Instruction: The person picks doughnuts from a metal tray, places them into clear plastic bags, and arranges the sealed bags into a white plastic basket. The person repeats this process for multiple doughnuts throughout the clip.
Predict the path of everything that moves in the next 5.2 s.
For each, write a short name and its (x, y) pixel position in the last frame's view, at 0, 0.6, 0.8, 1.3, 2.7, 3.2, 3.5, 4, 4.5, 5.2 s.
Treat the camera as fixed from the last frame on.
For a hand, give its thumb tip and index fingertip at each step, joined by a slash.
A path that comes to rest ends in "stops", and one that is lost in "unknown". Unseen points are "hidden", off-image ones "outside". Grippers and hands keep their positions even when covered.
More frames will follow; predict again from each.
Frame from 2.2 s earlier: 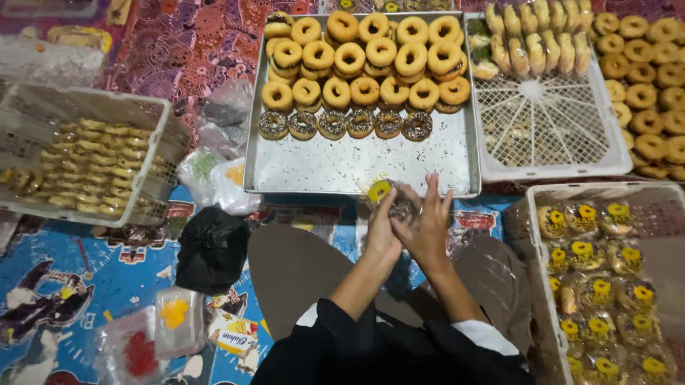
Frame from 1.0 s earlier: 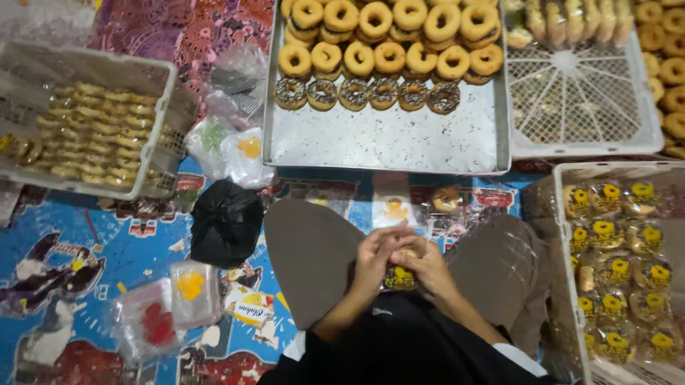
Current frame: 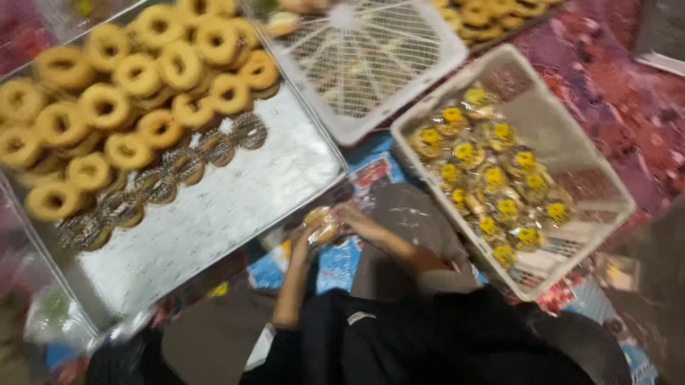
chocolate sprinkle doughnut: (320, 225) (522, 226) (508, 230) (523, 242) hidden hidden hidden hidden hidden hidden
chocolate sprinkle doughnut: (248, 132) (248, 132) (248, 132) (248, 132) (248, 132) (248, 132) (251, 154) (269, 254) (281, 304) (278, 351)
bagged doughnut: (412, 221) (527, 233) (530, 230) (528, 205) hidden hidden hidden hidden hidden hidden
clear plastic bag with yellow logo: (320, 225) (522, 226) (508, 230) (523, 242) hidden hidden hidden hidden hidden hidden
clear plastic bag with yellow logo: hidden hidden hidden hidden hidden (159, 291) (160, 243) (228, 270) (259, 324) (266, 370)
left hand: (321, 223)/(325, 213) (476, 220)/(481, 212) (494, 203)/(505, 194) (461, 231)/(462, 215) (284, 265)/(258, 241) (150, 279)/(173, 257) (147, 241)/(167, 213) (240, 246)/(241, 235) (249, 289)/(257, 275) (201, 364)/(225, 334)
right hand: (340, 224)/(335, 205) (508, 224)/(506, 203) (495, 242)/(499, 222) (541, 202)/(539, 197) (271, 256)/(268, 245) (251, 204)/(253, 168) (241, 180)/(254, 105) (261, 292)/(253, 243) (268, 284)/(254, 273) (280, 314)/(281, 308)

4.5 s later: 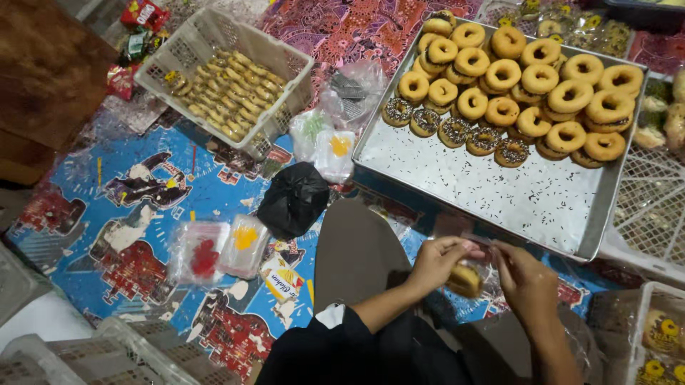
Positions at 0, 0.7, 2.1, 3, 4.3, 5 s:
chocolate sprinkle doughnut: (463, 280) (434, 301) (491, 270) stops
chocolate sprinkle doughnut: (512, 152) (512, 152) (512, 152) (448, 230) (426, 295) (416, 284)
clear plastic bag with yellow logo: (467, 272) (433, 299) (491, 270) stops
clear plastic bag with yellow logo: hidden hidden hidden (432, 208) (426, 295) (416, 284)
left hand: (470, 249)/(476, 248) (419, 249)/(446, 252) (428, 255)/(420, 236) (419, 191)/(439, 190) (418, 262)/(437, 262) (390, 298)/(392, 285)
right hand: (493, 260)/(492, 245) (442, 285)/(442, 282) (434, 250)/(440, 226) (458, 244)/(522, 208) (420, 307)/(420, 294) (439, 287)/(440, 283)

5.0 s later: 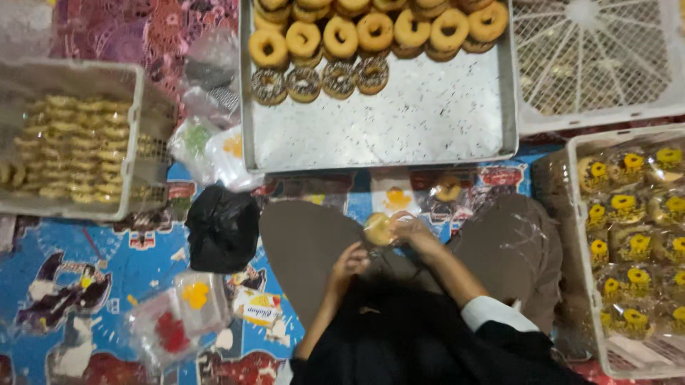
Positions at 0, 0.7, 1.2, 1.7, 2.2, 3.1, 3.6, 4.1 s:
chocolate sprinkle doughnut: (379, 229) (460, 191) (460, 191) (460, 191) (460, 191) (460, 191) (460, 191) hidden
chocolate sprinkle doughnut: (371, 75) (371, 75) (359, 74) (390, 186) (430, 223) (409, 296) (349, 256) (440, 195)
clear plastic bag with yellow logo: (379, 229) (460, 191) (460, 191) (460, 191) (460, 191) (460, 191) (460, 191) hidden
clear plastic bag with yellow logo: hidden hidden (283, 173) (368, 178) (427, 215) (406, 298) (348, 255) (437, 196)
left hand: (359, 259)/(356, 244) (381, 208)/(364, 188) (269, 171)/(289, 155) (352, 168)/(364, 154) (422, 213)/(403, 192) (377, 262)/(402, 255) (342, 267)/(340, 259) (439, 188)/(443, 187)
right hand: (399, 224)/(399, 219) (376, 192)/(372, 183) (351, 102)/(387, 44) (396, 211)/(450, 155) (455, 233)/(456, 213) (402, 278)/(399, 263) (364, 253)/(364, 251) (447, 200)/(454, 188)

